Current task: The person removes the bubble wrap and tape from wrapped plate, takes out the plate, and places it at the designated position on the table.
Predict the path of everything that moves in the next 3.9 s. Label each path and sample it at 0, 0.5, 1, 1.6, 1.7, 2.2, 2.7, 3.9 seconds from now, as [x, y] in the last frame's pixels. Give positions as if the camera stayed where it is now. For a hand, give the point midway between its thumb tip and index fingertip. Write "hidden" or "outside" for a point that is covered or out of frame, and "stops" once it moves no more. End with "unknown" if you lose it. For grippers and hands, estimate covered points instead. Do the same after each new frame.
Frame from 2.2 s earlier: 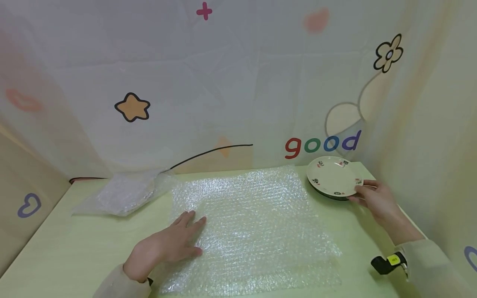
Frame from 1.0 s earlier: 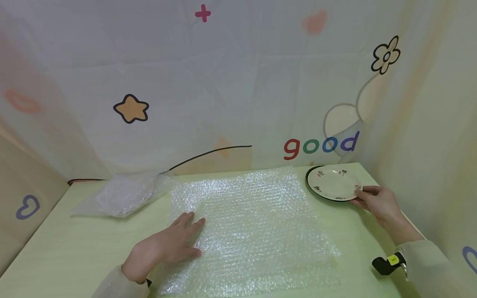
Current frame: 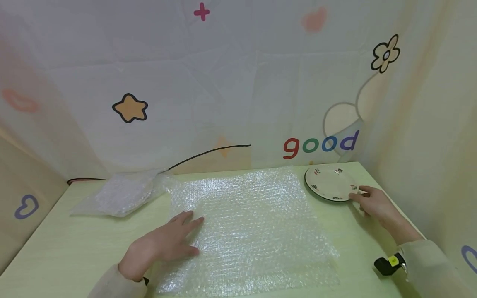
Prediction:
left hand: [207, 229] [207, 229] [206, 229] [204, 226] [202, 223] [183, 210] [164, 198] [145, 199]
right hand: [350, 188] [334, 188] [305, 199] [289, 222] stops

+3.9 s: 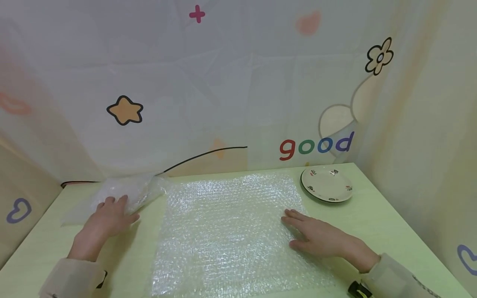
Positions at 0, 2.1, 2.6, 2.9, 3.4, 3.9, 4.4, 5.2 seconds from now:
folded bubble wrap: [119, 196] hidden hidden hidden [125, 233] [124, 228] [122, 226] [126, 216]
cream floral plate: hidden hidden hidden hidden [129, 227] [127, 225] [126, 222] [130, 213]

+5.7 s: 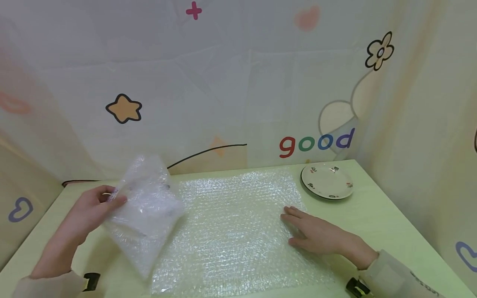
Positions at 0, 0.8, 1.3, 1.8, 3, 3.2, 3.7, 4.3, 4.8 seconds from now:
folded bubble wrap: [145, 212] [176, 214] [193, 218] [205, 223] [226, 224] [227, 224] [232, 224] stops
cream floral plate: [149, 208] [178, 210] [194, 214] [208, 219] [228, 218] [229, 219] [232, 219] stops
left hand: [135, 193] [166, 194] [182, 197] [192, 201] [212, 203] [211, 208] [213, 205] [217, 212] [220, 209]

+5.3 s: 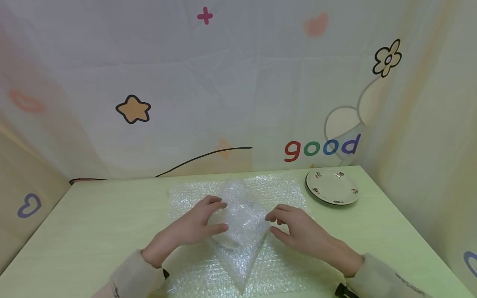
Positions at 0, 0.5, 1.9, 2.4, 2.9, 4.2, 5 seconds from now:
left hand: [230, 211] [232, 214] [233, 215] [232, 216] [233, 218] [234, 222] unknown
right hand: [269, 221] [259, 221] [259, 230] [262, 229] [263, 231] [266, 227] [266, 229]

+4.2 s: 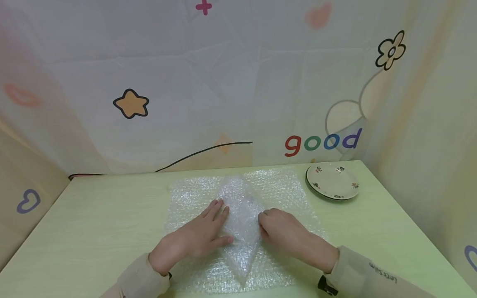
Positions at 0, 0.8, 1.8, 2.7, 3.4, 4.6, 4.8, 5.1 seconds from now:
right hand: [266, 222] [267, 224] [266, 221] [267, 225] [268, 226] [268, 221] [269, 217] [267, 212]

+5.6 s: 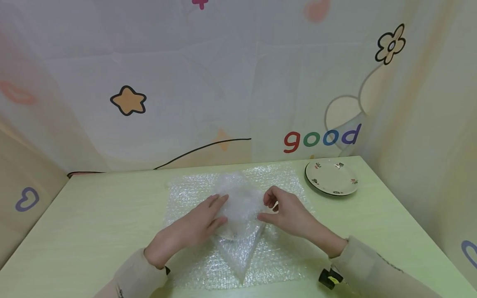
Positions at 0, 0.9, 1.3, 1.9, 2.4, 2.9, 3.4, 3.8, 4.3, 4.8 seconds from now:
folded bubble wrap: [238, 218] [236, 216] [233, 216] [230, 218] [228, 219] [226, 220] [226, 221] [224, 225] [220, 228] [217, 230]
left hand: [230, 202] [222, 192] [216, 187] [205, 182] [196, 177] [193, 180] [200, 193] [210, 201] [214, 207] [211, 213]
right hand: [263, 207] [257, 215] [256, 217] [256, 218] [256, 217] [255, 215] [255, 210] [255, 210] [255, 215] [255, 216]

